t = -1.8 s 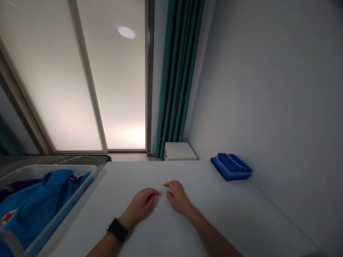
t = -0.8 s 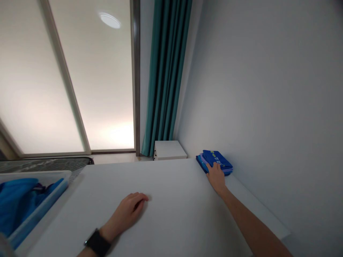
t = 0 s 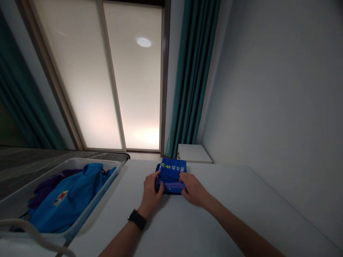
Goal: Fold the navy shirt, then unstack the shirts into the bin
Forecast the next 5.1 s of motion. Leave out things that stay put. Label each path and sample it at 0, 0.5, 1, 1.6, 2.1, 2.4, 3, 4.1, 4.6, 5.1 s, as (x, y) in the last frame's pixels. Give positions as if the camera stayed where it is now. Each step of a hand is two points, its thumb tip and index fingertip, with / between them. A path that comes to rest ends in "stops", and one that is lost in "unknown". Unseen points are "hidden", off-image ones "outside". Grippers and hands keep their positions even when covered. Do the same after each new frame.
royal blue printed shirt: (173, 171) (171, 166) (180, 197) (178, 218) (179, 222) (186, 232) (192, 234) (187, 197) (175, 213) (168, 227)
lavender printed shirt: (173, 186) (173, 175) stops
bright blue shirt with white lettering: (173, 191) (164, 196) stops
navy shirt: (158, 175) (153, 181) stops
left hand: (161, 182)/(160, 172) (158, 180)/(157, 170) (170, 198)/(175, 185) (176, 200)/(178, 206) (182, 201)/(179, 215) (185, 197)/(182, 210) (178, 176)/(182, 178) (145, 131)/(147, 131) (129, 136)/(133, 134) (144, 247)/(153, 200)
right hand: (185, 187)/(178, 182) (179, 159)/(177, 160) (190, 184)/(188, 181) (184, 215)/(180, 206) (189, 209)/(184, 205) (198, 200)/(190, 202) (202, 176)/(195, 182) (225, 172)/(217, 172) (222, 172)/(209, 156) (196, 237)/(183, 214)

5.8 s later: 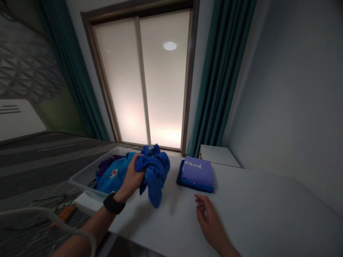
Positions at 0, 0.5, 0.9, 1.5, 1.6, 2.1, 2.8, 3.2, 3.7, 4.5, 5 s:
royal blue printed shirt: (154, 170) (123, 165) stops
lavender printed shirt: (198, 172) (198, 172) (198, 172) (198, 172) (199, 167) (200, 159) (201, 179) (207, 187) (212, 198) (191, 200) (208, 211)
left hand: (147, 168)/(145, 158) (120, 170)/(120, 163) (171, 176)/(175, 171) (181, 177)/(184, 172) (181, 176)/(183, 172) (182, 174)/(179, 162) (192, 187)/(196, 174) (193, 190)/(189, 168) (183, 184)/(182, 177) (170, 209)/(173, 201) (175, 168)/(167, 176)
right hand: (199, 210)/(195, 197) (195, 209)/(192, 198) (197, 209)/(191, 200) (194, 185)/(190, 180) (192, 173)/(192, 168) (212, 148)/(209, 148) (203, 197)/(202, 181) (222, 196)/(211, 193) (242, 205)/(240, 208) (218, 197)/(211, 194) (234, 167)/(229, 169)

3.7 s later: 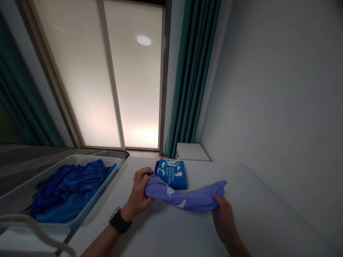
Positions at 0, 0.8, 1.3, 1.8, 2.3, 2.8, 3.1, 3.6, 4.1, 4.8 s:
lavender printed shirt: (184, 198) (164, 204) (179, 213) (174, 216) (179, 216) (183, 209) (182, 200) (180, 203) (180, 190) (171, 189)
left hand: (155, 189)/(154, 181) (142, 220)/(146, 209) (146, 173)/(137, 183) (161, 207)/(170, 195) (134, 162)/(136, 162) (168, 207)/(172, 200) (162, 185)/(159, 190) (172, 178)/(171, 177) (167, 145)/(166, 154) (170, 150)/(173, 156)
right hand: (209, 198)/(208, 200) (190, 194)/(184, 193) (202, 165)/(198, 166) unknown

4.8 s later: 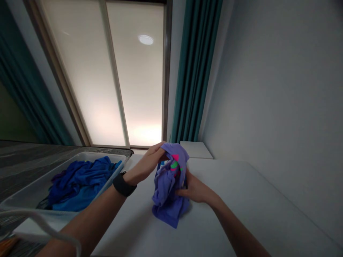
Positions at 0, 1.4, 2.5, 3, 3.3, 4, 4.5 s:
lavender printed shirt: (171, 182) (94, 149) (104, 168) stops
bright blue shirt with white lettering: (161, 164) (161, 164) (161, 164) (161, 164) (169, 164) (178, 174) (179, 170)
left hand: (171, 146)/(174, 152) (98, 155)/(88, 143) (129, 160)/(132, 155) (160, 179)/(165, 173) (162, 177)/(165, 171) (166, 187)/(170, 173) (161, 179)/(164, 177)
right hand: (176, 192)/(174, 170) (162, 208)/(153, 201) (164, 204)/(156, 203) (181, 181)/(176, 174) (177, 172)/(174, 169) unknown

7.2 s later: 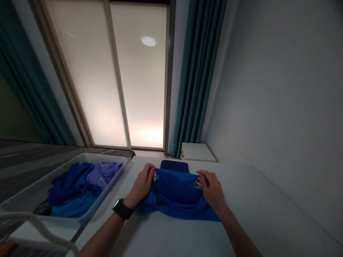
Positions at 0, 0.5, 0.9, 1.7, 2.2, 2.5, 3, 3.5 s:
bright blue shirt with white lettering: (177, 193) (182, 169) (175, 175) (175, 201) (171, 199) (169, 202) (171, 187) (168, 209)
left hand: (153, 168)/(155, 170) (151, 131)/(150, 133) (151, 132)/(151, 137) (158, 182)/(158, 180) (151, 176)/(149, 178) (148, 218)/(152, 195) (166, 197)/(166, 175) (151, 218)/(164, 193)
right hand: (201, 174)/(196, 172) (205, 138)/(198, 138) (202, 137)/(197, 136) (193, 177)/(191, 176) (195, 176)/(187, 178) (188, 212)/(182, 198) (175, 175)/(173, 171) (183, 205)/(180, 195)

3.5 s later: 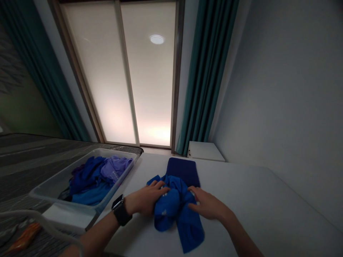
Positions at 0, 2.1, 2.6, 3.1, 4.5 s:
bright blue shirt with white lettering: (176, 205) (85, 183) (79, 185) (83, 182) (83, 182)
navy shirt: (183, 171) (183, 171) (183, 171) (183, 171) (175, 186)
left hand: (159, 212)/(171, 190) (112, 185)/(108, 187) (102, 187)/(107, 183) (160, 187)/(164, 182) (158, 171)/(160, 172)
right hand: (190, 203)/(187, 192) (168, 200)/(165, 204) (169, 200)/(166, 204) (177, 190)/(173, 194) (193, 187)/(186, 180)

